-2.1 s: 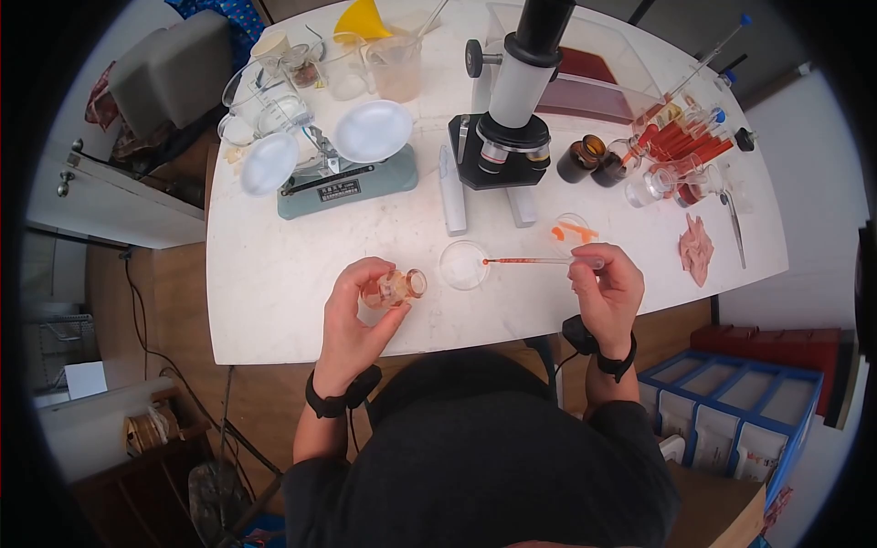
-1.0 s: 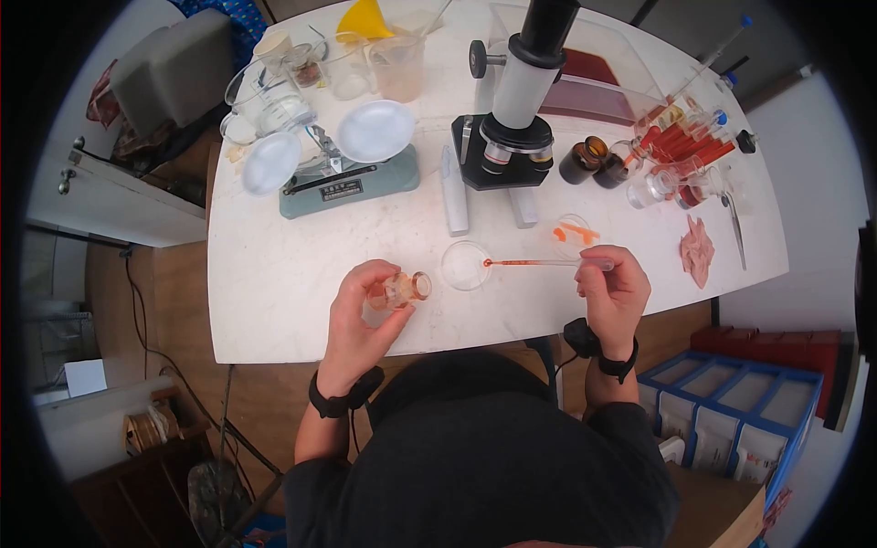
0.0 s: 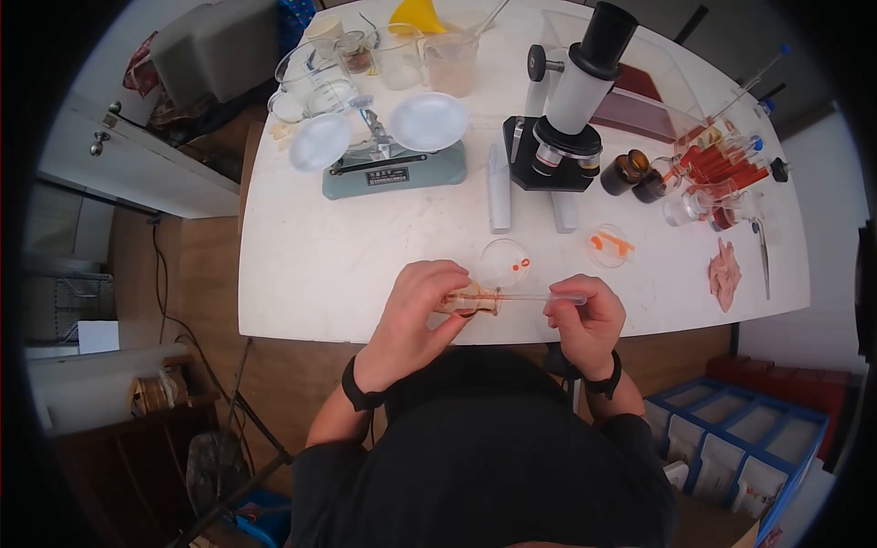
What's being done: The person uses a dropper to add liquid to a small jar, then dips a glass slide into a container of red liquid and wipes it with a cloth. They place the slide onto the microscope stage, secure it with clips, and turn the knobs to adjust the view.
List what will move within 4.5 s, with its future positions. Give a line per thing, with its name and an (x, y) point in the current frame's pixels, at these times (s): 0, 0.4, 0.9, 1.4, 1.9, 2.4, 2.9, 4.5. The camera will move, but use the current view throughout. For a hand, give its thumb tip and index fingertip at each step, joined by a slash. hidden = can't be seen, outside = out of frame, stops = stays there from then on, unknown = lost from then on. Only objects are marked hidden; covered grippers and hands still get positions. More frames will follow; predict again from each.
small glass jar: (469, 300) (473, 299) (463, 296) (412, 284) (406, 285) (410, 287) hidden (418, 288)
clear plastic dropper: (528, 297) (515, 303) (518, 292) (561, 278) (547, 274) (543, 272) stops
left hand: (461, 313)/(467, 281) (454, 312)/(463, 284) (449, 309)/(458, 279) (415, 299)/(402, 266) stops
right hand: (551, 300)/(553, 289) (545, 307)/(548, 303) (560, 286)/(553, 281) (614, 275)/(606, 269) (576, 276)/(578, 266) (563, 280)/(570, 269) (553, 280)/(566, 265) (552, 277)/(564, 267)

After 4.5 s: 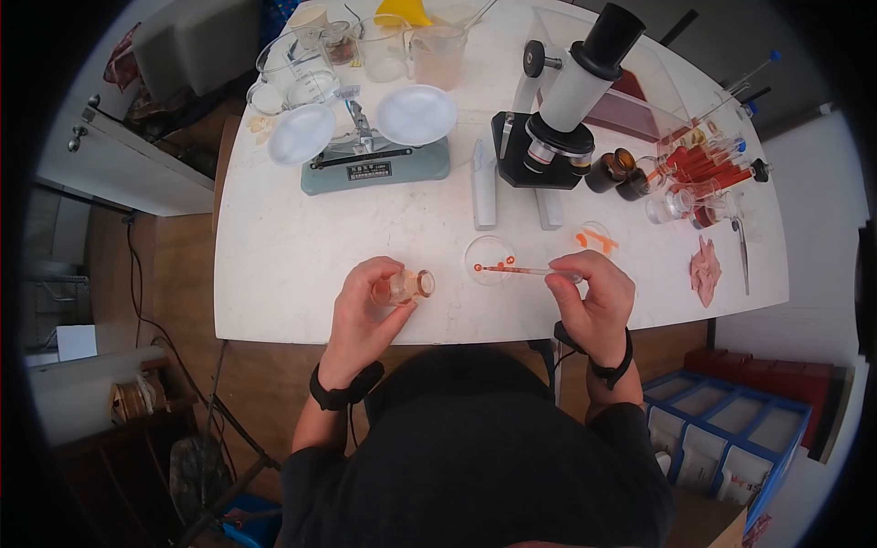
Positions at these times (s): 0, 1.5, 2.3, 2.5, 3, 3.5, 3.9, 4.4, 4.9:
small glass jar: (403, 288) (324, 222) (339, 218) stops
clear plastic dropper: (532, 271) (308, 197) (322, 195) stops
left hand: (405, 306)/(395, 269) (346, 235)/(329, 210) (436, 289)/(440, 261) (466, 289)/(473, 250) (516, 191)/(502, 105) (520, 183)/(503, 108) (520, 183)/(505, 107) (522, 186)/(504, 112) (520, 186)/(499, 114)
right hand: (543, 275)/(555, 266) (571, 294)/(571, 275) (575, 294)/(576, 277) (595, 292)/(596, 273) (595, 99)/(600, 57) (596, 67)/(578, 79) (603, 83)/(589, 63) (602, 88)/(592, 54) (598, 85)/(591, 55)

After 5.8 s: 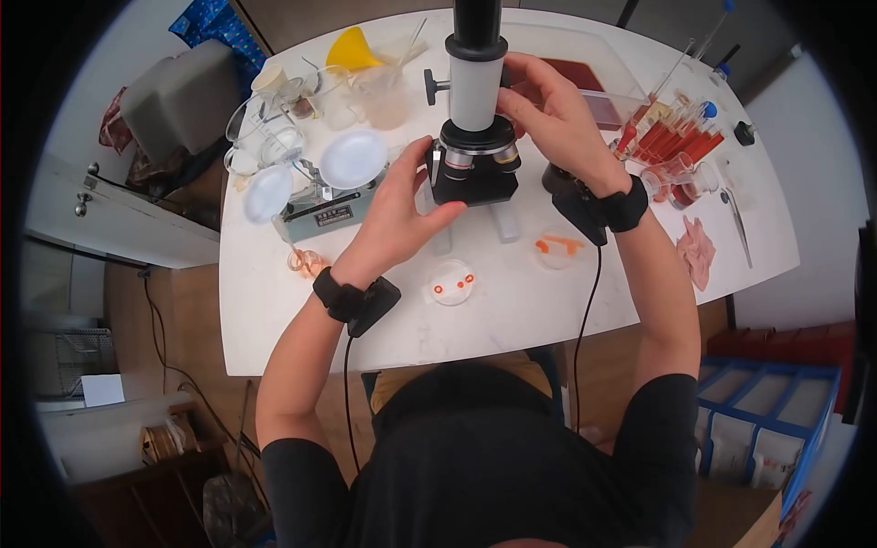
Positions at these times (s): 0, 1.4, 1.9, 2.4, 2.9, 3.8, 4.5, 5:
glass slide with red drops: (454, 284) (454, 284) (458, 285) (480, 229) (477, 188) stops
left hand: (459, 207)/(425, 140) (427, 308)/(419, 285) (428, 305)/(422, 284) (443, 250)/(437, 222) (444, 213)/(438, 188) (435, 197)/(431, 177) stops
right hand: (499, 88)/(486, 68) (550, 123)/(550, 86) (516, 295)/(506, 259) (525, 242)/(519, 205) (525, 201)/(521, 174) (521, 192)/(516, 171) stops

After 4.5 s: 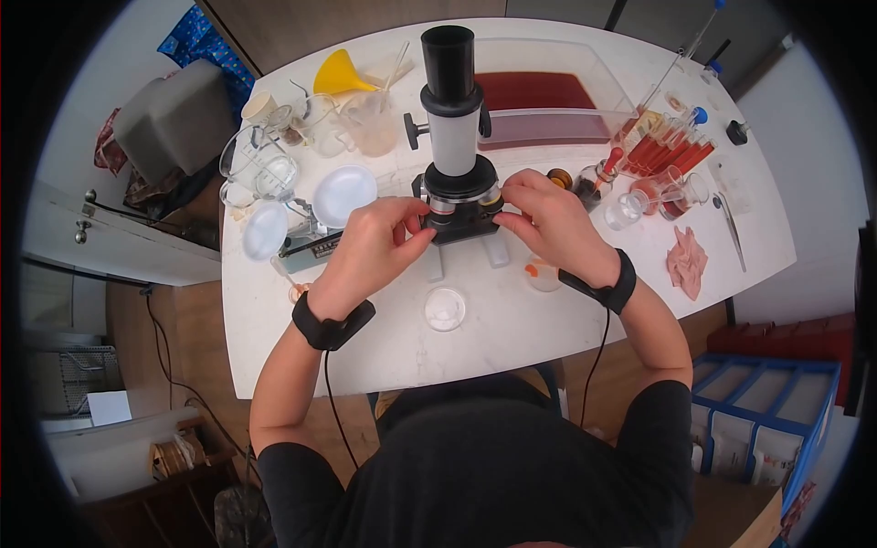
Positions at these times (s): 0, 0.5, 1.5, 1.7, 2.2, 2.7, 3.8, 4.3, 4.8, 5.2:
left hand: (423, 236)/(423, 211) (424, 238)/(423, 212) (406, 122)/(418, 120) (414, 132)/(421, 115) (413, 119)/(418, 100) (420, 144)/(412, 112) (413, 141)/(413, 112) (411, 133)/(413, 113) (378, 198)/(371, 153) (406, 319)/(389, 266)
right hand: (503, 220)/(500, 202) (502, 220)/(501, 200) (474, 100)/(483, 133) (477, 118)/(479, 115) (487, 102)/(486, 102) (481, 138)/(478, 103) (484, 123)/(473, 100) (482, 127)/(479, 115) (684, 365)/(685, 328) (718, 401)/(714, 385)

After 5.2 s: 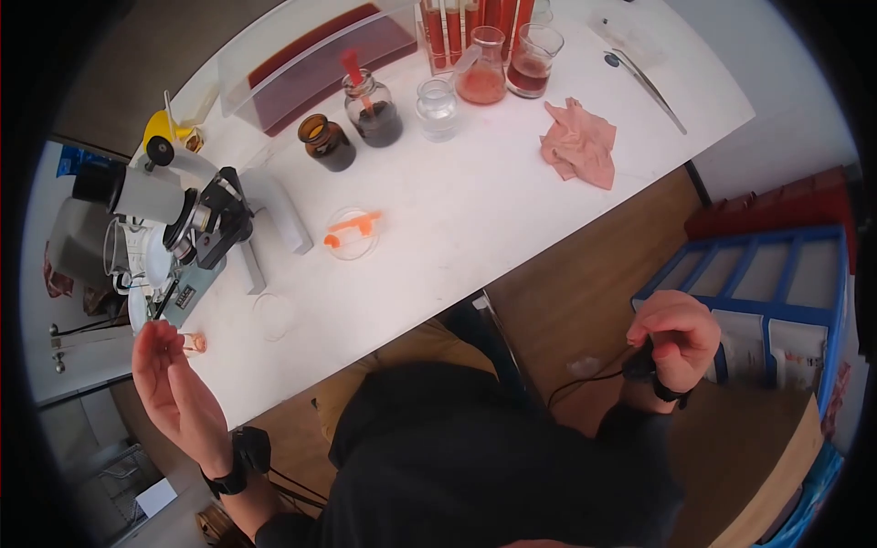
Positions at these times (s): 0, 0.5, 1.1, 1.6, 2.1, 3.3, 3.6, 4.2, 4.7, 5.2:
left hand: (167, 362)/(143, 324) (182, 344)/(162, 307) (204, 329)/(189, 291) (212, 338)/(201, 307) (232, 450)/(216, 422) (192, 413)/(187, 397) (190, 402)/(183, 388) (183, 347)/(173, 329) (129, 232)/(145, 210) (123, 202)/(142, 179)
right hand: (660, 354)/(649, 323) (678, 289)/(664, 276) (651, 299)/(650, 282) (628, 309)/(623, 290) (633, 520)/(640, 532) (220, 530)/(199, 538) (257, 520)/(268, 530) (242, 299)/(230, 292) (165, 142)/(181, 127) (148, 157)/(170, 148)

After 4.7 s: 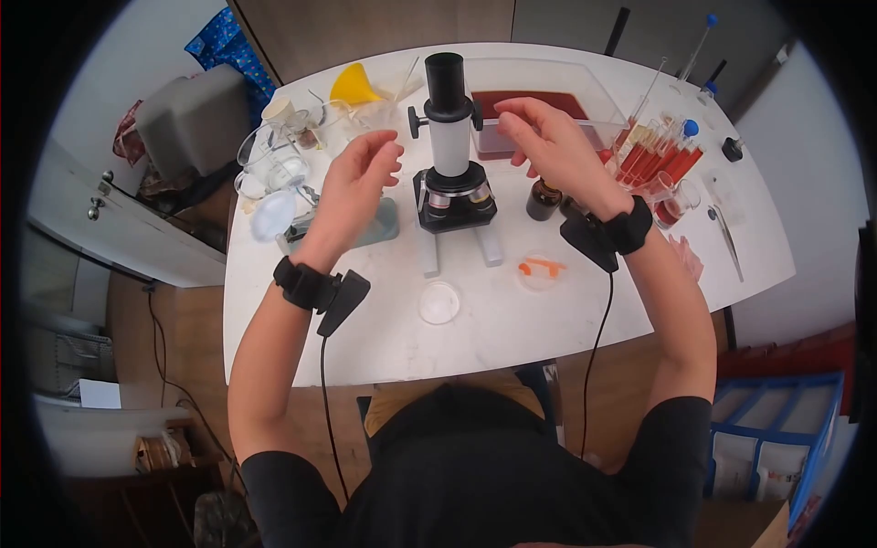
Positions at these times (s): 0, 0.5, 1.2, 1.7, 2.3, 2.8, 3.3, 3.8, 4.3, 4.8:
left hand: (391, 145)/(399, 139) (414, 118)/(421, 114) (414, 121)/(419, 117) (413, 121)/(418, 110) (411, 118)/(419, 105) (416, 130)/(418, 99) (413, 143)/(414, 104) stops
right hand: (505, 118)/(498, 113) (474, 110)/(470, 117) (468, 116)/(469, 107) (469, 118)/(470, 103) (468, 121)/(469, 104) (477, 126)/(471, 99) (479, 131)/(474, 96) stops

